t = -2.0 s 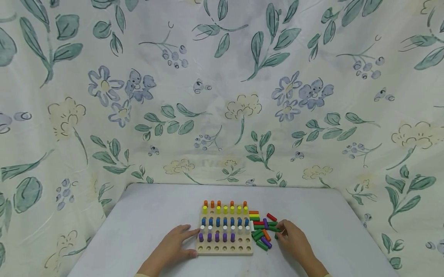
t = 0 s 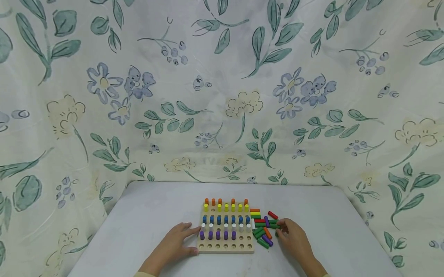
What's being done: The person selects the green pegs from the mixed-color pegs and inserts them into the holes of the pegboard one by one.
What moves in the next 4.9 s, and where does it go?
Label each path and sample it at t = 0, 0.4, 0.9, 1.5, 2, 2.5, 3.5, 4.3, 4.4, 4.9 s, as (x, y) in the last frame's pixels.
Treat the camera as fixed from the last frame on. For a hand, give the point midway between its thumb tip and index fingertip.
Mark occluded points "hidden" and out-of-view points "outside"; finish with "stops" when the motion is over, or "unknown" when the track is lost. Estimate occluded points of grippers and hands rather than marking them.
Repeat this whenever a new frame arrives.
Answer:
green wooden peg: (275, 226) (274, 225) (274, 225) (271, 227) (269, 228) (266, 229) (257, 232) (251, 233) (250, 233) (244, 235)
right hand: (265, 226) (264, 225) (263, 225) (259, 226) (256, 226) (253, 227) (243, 230) (236, 232) (236, 232) (229, 234)

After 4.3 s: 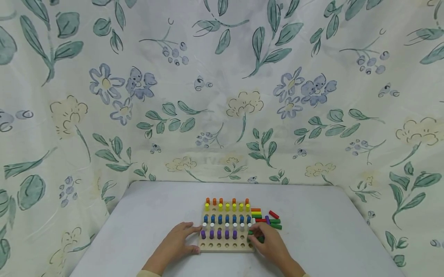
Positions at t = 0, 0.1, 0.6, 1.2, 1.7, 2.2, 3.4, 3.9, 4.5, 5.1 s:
green wooden peg: (252, 232) (251, 232) (244, 234) (238, 237) (233, 238) (227, 238) (217, 240) (212, 240) (207, 240) (204, 240)
right hand: (237, 231) (236, 231) (230, 233) (223, 236) (218, 236) (213, 237) (202, 238) (198, 238) (193, 238) (191, 238)

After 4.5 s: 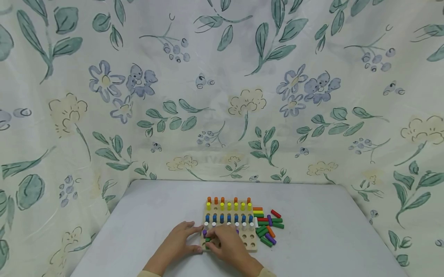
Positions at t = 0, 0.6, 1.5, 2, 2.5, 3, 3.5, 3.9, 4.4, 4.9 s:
right hand: (194, 237) (193, 237) (192, 239) (194, 237) (197, 237) (203, 235) (209, 234) (215, 231) (221, 231) (225, 231)

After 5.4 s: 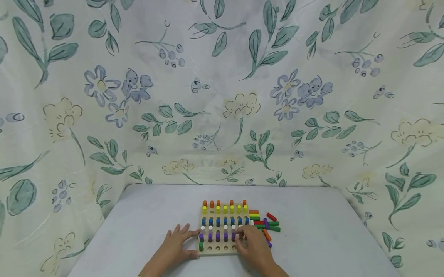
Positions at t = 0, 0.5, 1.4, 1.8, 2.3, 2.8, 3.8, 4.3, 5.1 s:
right hand: (224, 235) (227, 235) (235, 236) (237, 236) (240, 238) (243, 240) stops

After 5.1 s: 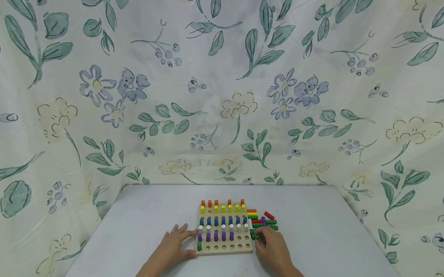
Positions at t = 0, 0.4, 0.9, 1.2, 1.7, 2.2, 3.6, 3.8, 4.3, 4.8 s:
green wooden peg: (262, 237) (261, 236) (261, 236) (260, 236) (259, 235) (256, 235) (244, 236) (241, 236) (237, 237) (232, 239)
right hand: (243, 236) (243, 236) (243, 236) (243, 235) (242, 234) (239, 233) (228, 234) (226, 234) (222, 236) (217, 237)

